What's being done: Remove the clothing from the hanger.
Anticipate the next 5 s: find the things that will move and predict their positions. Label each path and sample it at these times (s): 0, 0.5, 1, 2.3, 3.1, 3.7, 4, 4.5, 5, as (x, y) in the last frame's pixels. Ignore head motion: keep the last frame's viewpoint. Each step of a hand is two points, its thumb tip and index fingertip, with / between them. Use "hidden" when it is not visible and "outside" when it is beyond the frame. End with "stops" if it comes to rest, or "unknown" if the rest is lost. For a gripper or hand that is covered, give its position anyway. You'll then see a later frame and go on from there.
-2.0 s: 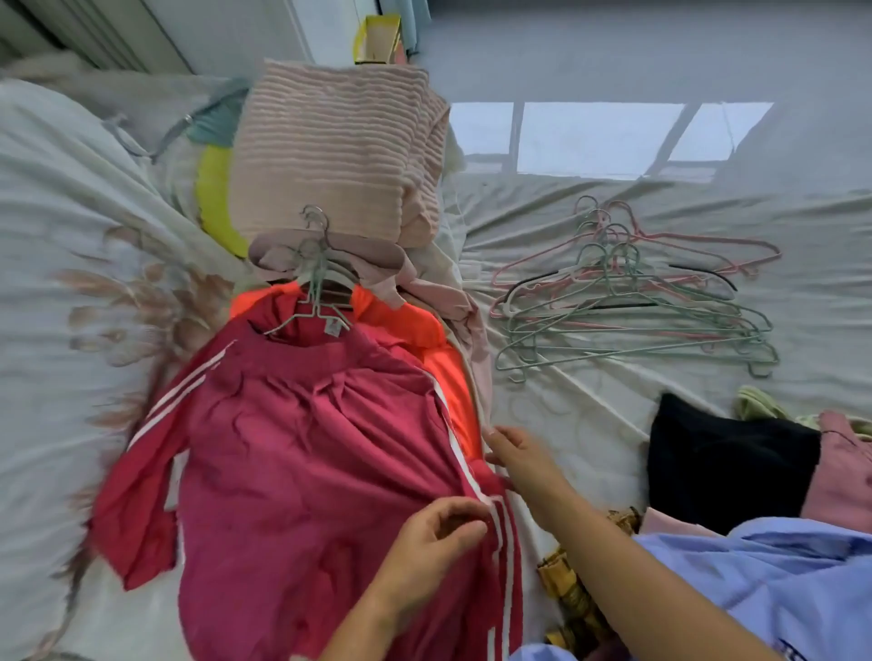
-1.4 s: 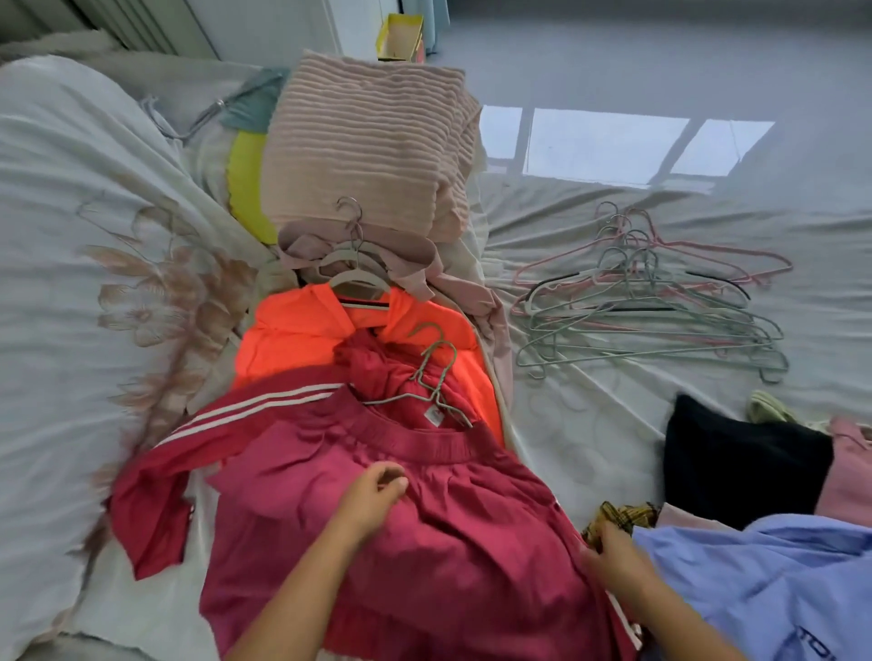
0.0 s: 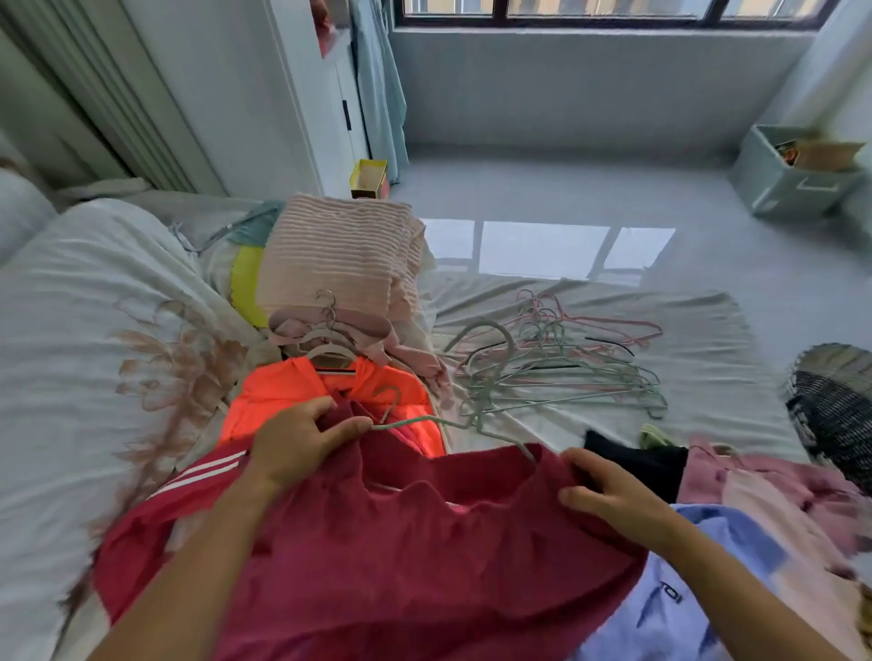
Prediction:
magenta track pants: (429, 559) (532, 618) (623, 653) (683, 574) stops
pale green wire hanger: (470, 433) (785, 596) outside outside (588, 457) (608, 356) (589, 354) (578, 372) hidden
red jacket with white stripes: (163, 511) (163, 511) (163, 511) (163, 511) (163, 511) (163, 511) (163, 511) (325, 531) (396, 500)
pale green wire hanger: (388, 406) (388, 406) (388, 406) (388, 406) (388, 406) (388, 406) (388, 406) (386, 434) (464, 406)
left hand: (373, 422)/(329, 436) (558, 574)/(505, 549) outside outside (517, 443)/(515, 453) (503, 504)/(489, 477) (460, 476)/(441, 461) (425, 437)/(426, 438) (492, 437)/(509, 455)
right hand: (553, 493)/(541, 476) outside outside outside (780, 530)/(783, 536) (726, 366)/(716, 368) (661, 363)/(687, 355) (551, 454)/(541, 451) (509, 477)/(504, 471)

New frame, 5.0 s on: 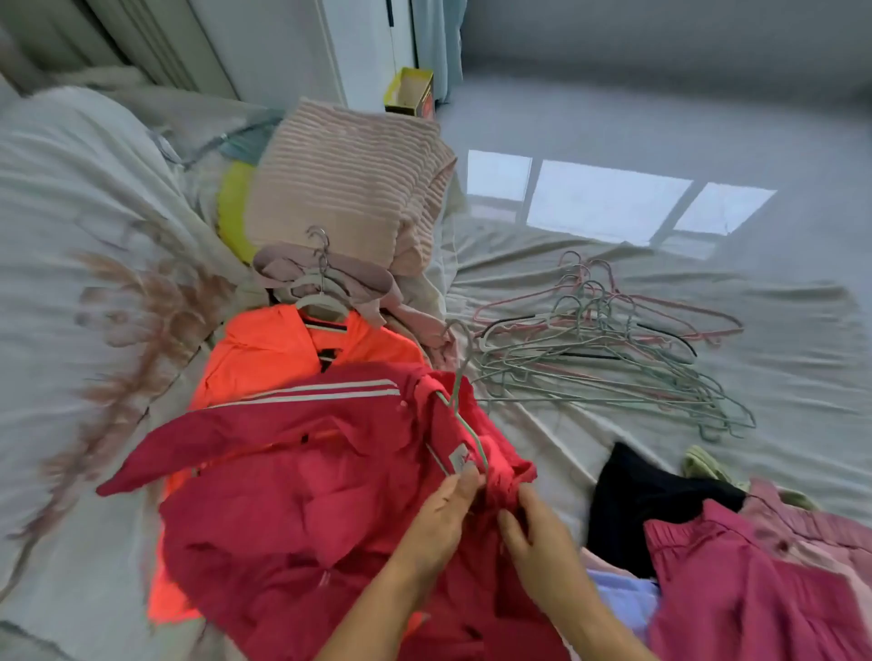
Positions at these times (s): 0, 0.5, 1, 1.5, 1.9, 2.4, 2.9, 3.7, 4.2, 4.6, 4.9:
red jacket with white stripes: (354, 511) (534, 593) outside hidden hidden outside outside (668, 632) stops
pale green wire hanger: (452, 416) (550, 425) hidden hidden hidden hidden hidden (702, 508) (653, 448) (648, 377) (620, 375)
left hand: (480, 467)/(503, 486) (474, 463)/(378, 364) unknown
right hand: (498, 514)/(493, 505) outside/(683, 612) unknown

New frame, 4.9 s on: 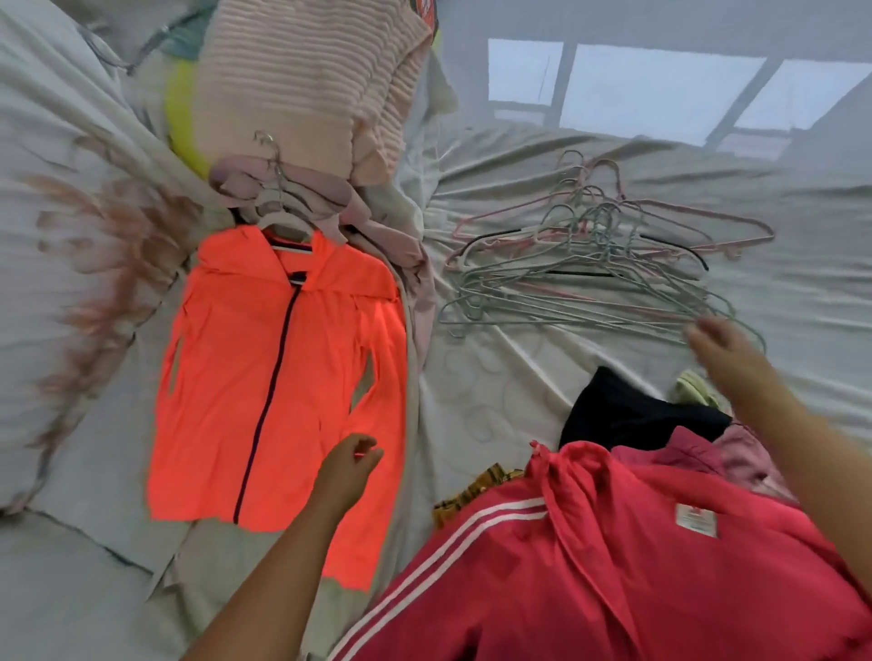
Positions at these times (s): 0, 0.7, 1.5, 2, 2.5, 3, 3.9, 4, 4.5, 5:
neon orange zip jacket: (279, 382) (289, 376) (335, 420) (293, 420) (247, 434) (221, 521) outside outside (378, 659) (260, 658)
white plastic hanger with black grips: (283, 223) (283, 223) (303, 316) (294, 337) (255, 324) (314, 357) (740, 381) (734, 361) (687, 335) hidden
left hand: (375, 455)/(370, 446) (285, 405)/(284, 402) (273, 363)/(251, 348) (256, 383)/(269, 395) (203, 398)/(175, 402) (223, 484)/(236, 464) outside/(517, 615) outside/(469, 534) (368, 528)/(371, 509) (313, 514)/(272, 577)
right hand: (683, 328)/(688, 319) (418, 382)/(408, 384) (383, 427)/(376, 438) (343, 395)/(342, 399) (300, 404)/(297, 408) (240, 458)/(287, 462) (486, 644)/outside (462, 636)/outside (356, 559)/outside (294, 545)/(259, 617)

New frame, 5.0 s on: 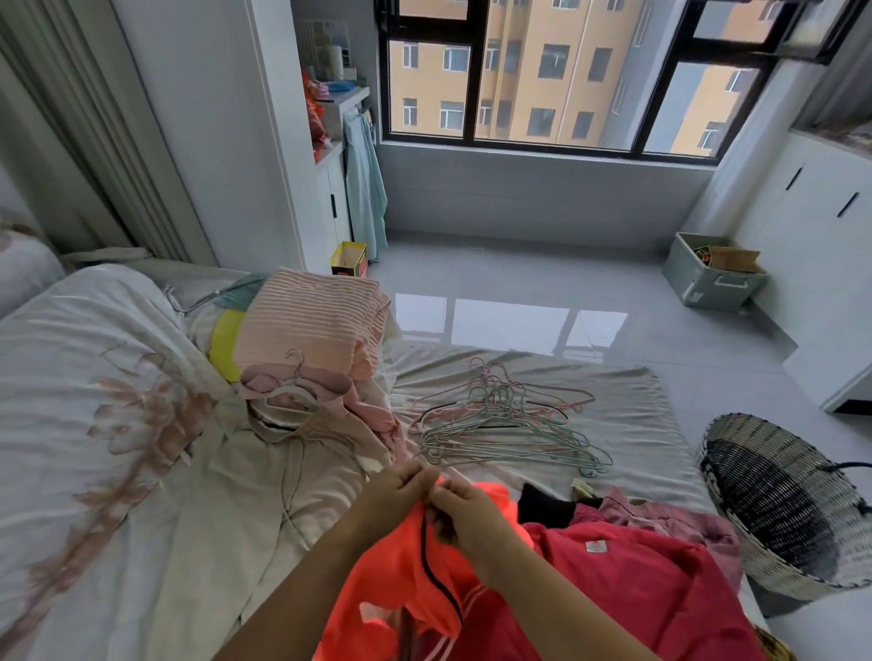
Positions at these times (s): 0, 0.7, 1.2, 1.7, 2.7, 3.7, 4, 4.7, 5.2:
neon orange zip jacket: (409, 566) (402, 561) (440, 547) (472, 536) (552, 505) outside outside outside (644, 586)
white plastic hanger with black grips: hidden hidden hidden hidden (510, 442) (697, 442) outside (503, 523) (479, 448)
left hand: (439, 465)/(429, 490) (452, 481)/(435, 493) unknown
right hand: (427, 491)/(429, 501) (504, 514)/(501, 523) unknown

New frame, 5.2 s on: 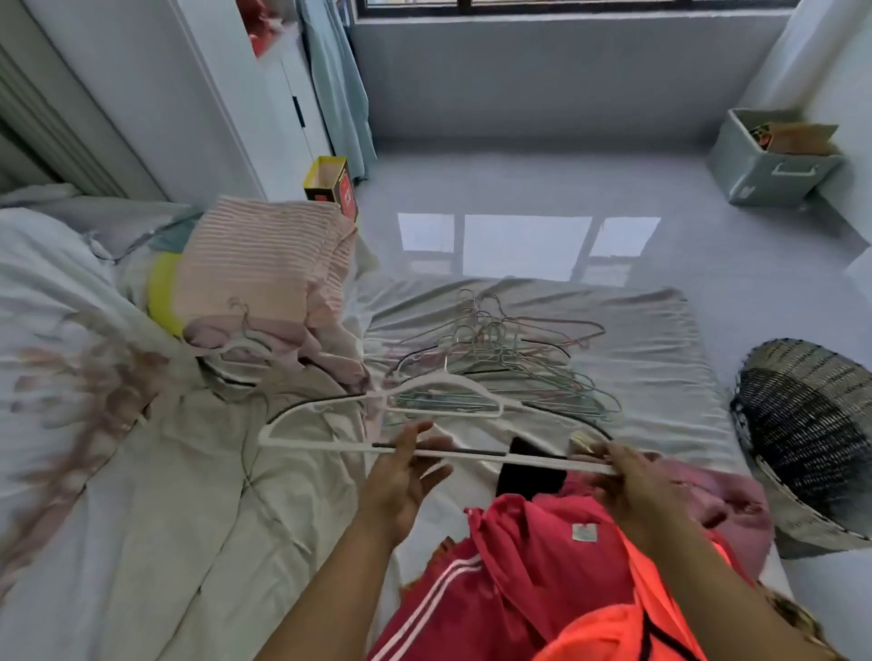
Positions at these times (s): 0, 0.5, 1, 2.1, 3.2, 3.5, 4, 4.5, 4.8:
white plastic hanger with black grips: (443, 416) (506, 365) (493, 377) stops
beige drawstring pants: (232, 511) (232, 511) (232, 506) (458, 606) outside outside outside outside outside
white plastic hanger with black grips: (245, 350) (245, 350) (245, 350) (452, 518) (572, 623) (594, 605) outside outside (661, 612)
left hand: (414, 423)/(434, 427) (369, 443)/(364, 448) (350, 438)/(350, 453) (386, 526)/(389, 532) outside outside outside outside outside
right hand: (603, 445)/(587, 451) (558, 372)/(583, 383) (570, 377)/(578, 387) (582, 657)/(565, 610) outside outside outside outside outside

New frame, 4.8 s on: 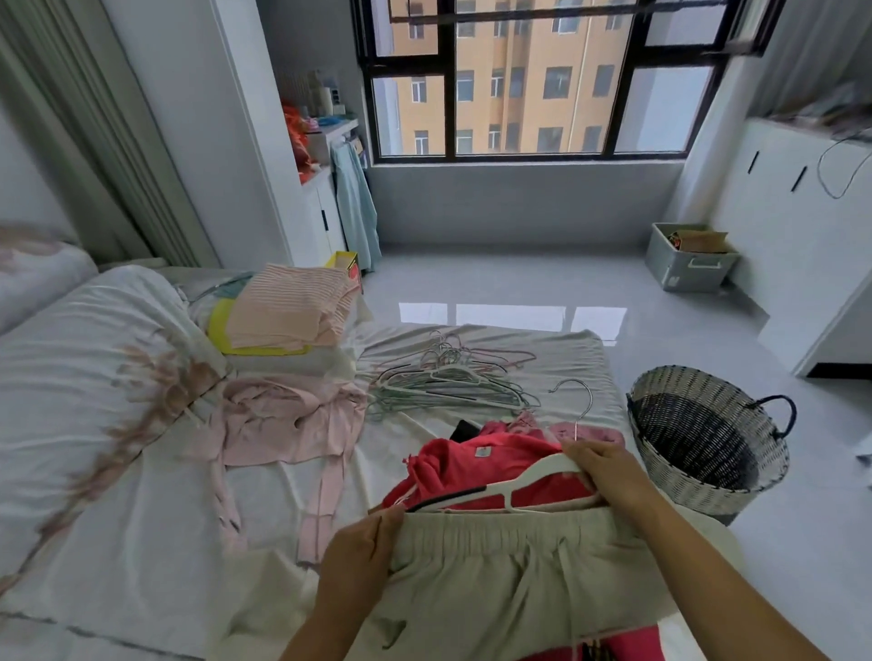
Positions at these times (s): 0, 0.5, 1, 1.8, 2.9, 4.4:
beige drawstring pants: (497, 579) (596, 471) (530, 420) (445, 405) (460, 436) (493, 486)
white plastic hanger with black grips: (531, 484) (550, 359) (628, 271) (429, 301) (426, 343) (460, 362)
left hand: (397, 499)/(388, 549) (556, 437)/(550, 479) (459, 330)/(473, 352) (416, 327)/(422, 329) (394, 422)/(398, 428) (475, 464)/(477, 467)
right hand: (559, 436)/(551, 461) (611, 336)/(603, 353) (666, 296)/(658, 297) (476, 293)/(463, 301) (481, 351)/(485, 360) (535, 449)/(532, 446)

